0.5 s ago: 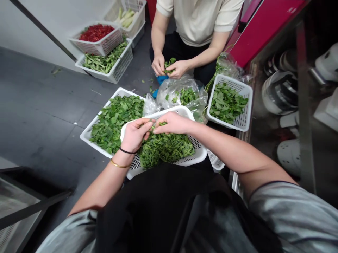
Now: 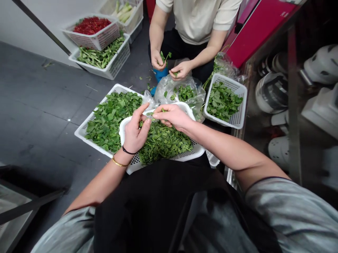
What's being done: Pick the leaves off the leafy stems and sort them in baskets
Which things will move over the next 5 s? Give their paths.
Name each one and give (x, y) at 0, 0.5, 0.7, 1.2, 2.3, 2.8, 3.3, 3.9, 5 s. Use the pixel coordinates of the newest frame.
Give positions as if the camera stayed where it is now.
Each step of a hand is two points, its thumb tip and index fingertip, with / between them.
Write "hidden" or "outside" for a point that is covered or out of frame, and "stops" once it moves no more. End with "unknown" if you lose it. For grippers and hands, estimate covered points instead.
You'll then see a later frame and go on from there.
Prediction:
small bunch of green stems: (149, 116) (135, 127) (157, 124) (125, 128) (137, 130) (137, 132) (139, 131) (142, 128) (144, 134)
left hand: (151, 119)/(146, 106) (137, 116)/(134, 125) (159, 124)/(154, 125) (133, 118)/(131, 129) (144, 123)/(145, 121) (146, 125)/(144, 126) (149, 121)/(148, 122) (146, 122)/(145, 125) (149, 127)/(150, 129)
right hand: (149, 115)/(153, 116) (168, 125)/(166, 127) (164, 124)/(165, 125) (163, 124)/(169, 126) (165, 122)/(165, 123) (162, 123)/(163, 124) (163, 125)/(162, 123) (164, 128)/(163, 127) (172, 128)/(171, 129)

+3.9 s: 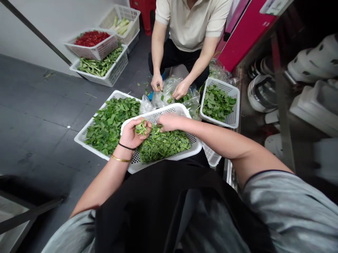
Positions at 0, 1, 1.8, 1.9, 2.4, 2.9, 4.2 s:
small bunch of green stems: (141, 128) (143, 133) (152, 132) (155, 133) (157, 124) (156, 127) hidden
left hand: (144, 122)/(143, 126) (147, 126)/(148, 129) (159, 124)/(157, 126) (161, 123)/(160, 128) (162, 122)/(156, 122) (167, 131)/(160, 131) (206, 115)/(202, 113)
right hand: (162, 129)/(161, 128) (169, 128)/(168, 130) (158, 123)/(160, 121) (161, 123)/(163, 122) (158, 120)/(164, 123) (162, 127)/(163, 128) (248, 117)/(241, 120)

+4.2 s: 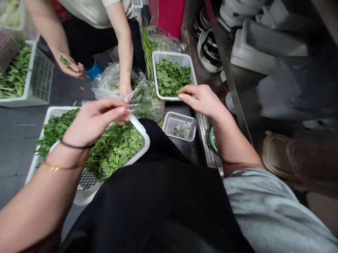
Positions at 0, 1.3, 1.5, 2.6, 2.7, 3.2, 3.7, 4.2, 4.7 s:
small bunch of green stems: hidden (81, 146) (79, 151) (87, 134) (89, 142) (78, 141) (74, 152) (103, 118) (101, 127)
left hand: (127, 110)/(128, 108) (76, 157)/(81, 151) (80, 160)/(83, 154) (98, 149)/(102, 152) (95, 149)/(97, 152) (72, 147)/(80, 149) (70, 153)/(75, 161) (115, 139)/(111, 146) (91, 134)/(94, 135)
right hand: (176, 94)/(177, 98) (88, 147)/(88, 146) (86, 152)/(90, 151) (83, 141)/(85, 141) (82, 149)/(90, 145) (79, 147)/(92, 145) (70, 168)/(94, 154) (92, 123)/(102, 119) (92, 140)/(105, 136)

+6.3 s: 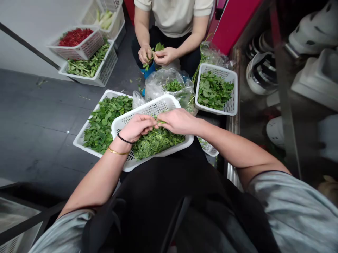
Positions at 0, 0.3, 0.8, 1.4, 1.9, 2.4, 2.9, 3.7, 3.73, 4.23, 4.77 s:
small bunch of green stems: (160, 122) (187, 108) (169, 112) (183, 107) (155, 120) (158, 125) (159, 124) (156, 129) (156, 129) (216, 127) hidden
left hand: (159, 124)/(157, 128) (164, 135)/(162, 133) (162, 118)/(160, 122) (164, 131)/(159, 135) (156, 125)/(149, 130) (155, 123)/(152, 120) (149, 123)/(149, 122) (150, 132)/(150, 136) (150, 133)/(150, 136) (137, 129)/(136, 132) (128, 135)/(128, 136)
right hand: (161, 124)/(161, 125) (166, 105)/(175, 114) (156, 116)/(158, 115) (170, 111)/(171, 112) (147, 130)/(150, 122) (157, 129)/(159, 127) (156, 127)/(156, 124) (152, 136)/(159, 137) (151, 138)/(159, 138) (211, 127)/(216, 130) (183, 117)/(182, 103)

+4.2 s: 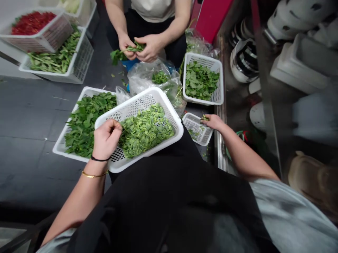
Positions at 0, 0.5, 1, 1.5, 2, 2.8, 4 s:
white perforated basket of green stems: (139, 129) (140, 128) (136, 138) stops
left hand: (120, 130)/(120, 132) (111, 137)/(111, 138) (102, 143)/(94, 130) (125, 133)/(128, 128) (138, 130)/(136, 133) (135, 129)/(134, 132) (136, 134)/(135, 136)
right hand: (199, 119)/(204, 122) (168, 111)/(166, 96) (173, 130)/(164, 115) unknown

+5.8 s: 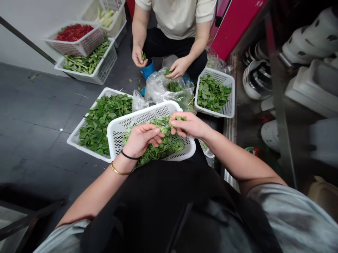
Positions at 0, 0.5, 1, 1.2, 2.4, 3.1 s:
small bunch of leafy sprigs: (166, 123) (207, 115) hidden hidden hidden hidden
left hand: (165, 131)/(161, 133) (149, 138)/(147, 143) (161, 123)/(161, 123) (160, 125)/(161, 126) (157, 129)/(156, 128) (160, 128)/(154, 124)
right hand: (166, 122)/(171, 125) (194, 125)/(198, 122) (208, 111)/(203, 108) (190, 115)/(185, 113) (163, 127)/(152, 123) (158, 121)/(160, 120)

